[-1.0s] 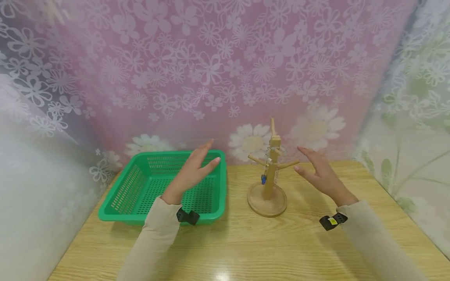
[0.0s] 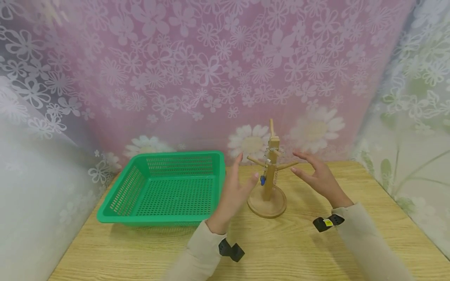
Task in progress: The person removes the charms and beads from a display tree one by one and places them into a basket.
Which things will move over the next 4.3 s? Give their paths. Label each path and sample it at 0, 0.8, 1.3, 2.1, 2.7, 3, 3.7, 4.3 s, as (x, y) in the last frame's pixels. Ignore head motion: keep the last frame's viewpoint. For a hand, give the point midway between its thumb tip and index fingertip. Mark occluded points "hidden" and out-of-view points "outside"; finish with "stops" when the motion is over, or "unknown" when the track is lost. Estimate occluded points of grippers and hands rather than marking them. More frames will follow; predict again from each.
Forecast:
blue charm keyring: (263, 180) (263, 180) (263, 180) (263, 178) (263, 180) (264, 180) (261, 176) (258, 171)
left hand: (254, 161) (262, 176) (263, 176) (267, 178) (268, 180) (269, 180) (267, 175) (263, 171)

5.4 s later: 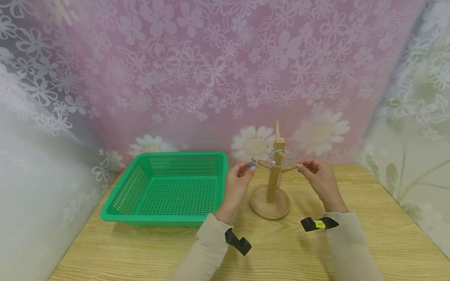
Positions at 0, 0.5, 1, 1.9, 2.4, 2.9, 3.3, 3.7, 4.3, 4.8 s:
blue charm keyring: (252, 164) (248, 158) (238, 156) (210, 161) (198, 160) (189, 157) (186, 157) (186, 159) (185, 161) (185, 163)
left hand: (258, 165) (254, 158) (244, 156) (215, 158) (202, 158) (193, 155) (189, 155) (190, 157) (189, 160) (189, 163)

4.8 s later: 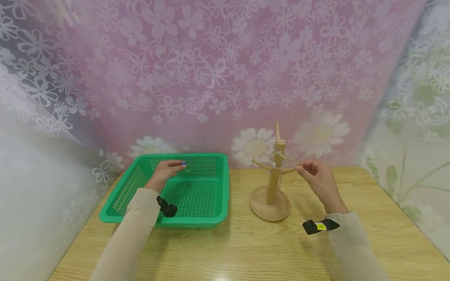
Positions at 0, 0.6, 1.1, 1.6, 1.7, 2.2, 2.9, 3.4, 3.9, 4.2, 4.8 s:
blue charm keyring: (186, 165) (184, 195) stops
left hand: (189, 164) (189, 165) (194, 160) (207, 156) (210, 155) (224, 153) (251, 156) (270, 156) (274, 157) (275, 159) (278, 159)

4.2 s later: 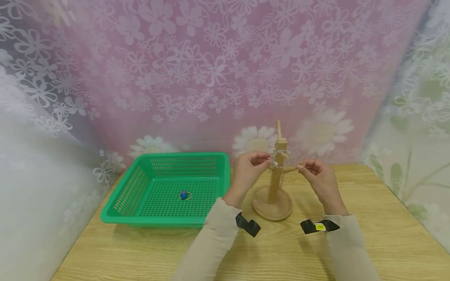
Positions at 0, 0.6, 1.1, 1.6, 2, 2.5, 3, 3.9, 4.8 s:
clear bead bracelet with silver charm: (281, 157) (282, 158) (285, 159) (287, 160) (287, 160) (286, 161) (284, 162) (246, 158) (212, 160)
left hand: (276, 158) (279, 158) (281, 156) (283, 157) (282, 158) (281, 158) (277, 159) (243, 157) (209, 156)

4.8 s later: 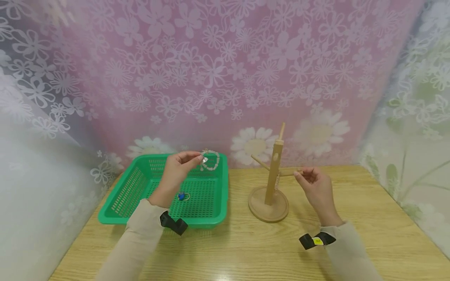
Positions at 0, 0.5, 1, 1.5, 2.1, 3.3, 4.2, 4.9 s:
clear bead bracelet with silver charm: (210, 161) (205, 159) (199, 159) (197, 162) (198, 167) (196, 175) (194, 178) (198, 192)
wooden display tree: (272, 182) (269, 183) (268, 183) (268, 183) (269, 181) (273, 180) (267, 175) (266, 173)
left hand: (208, 156) (203, 155) (198, 155) (198, 157) (199, 162) (200, 168) (199, 171) (205, 167)
right hand: (300, 172) (297, 177) (296, 174) (297, 146) (290, 129) (304, 137) (297, 140) (297, 140)

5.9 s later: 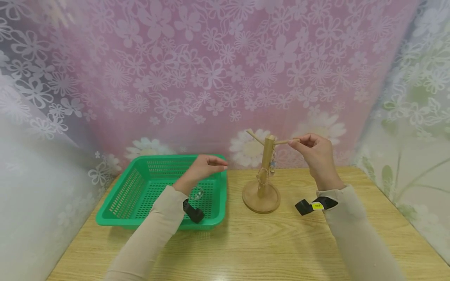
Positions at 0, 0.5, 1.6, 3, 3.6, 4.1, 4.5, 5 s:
left hand: (232, 166) (246, 164) (263, 168) (264, 171) (261, 165) (263, 164) (263, 164) (259, 165)

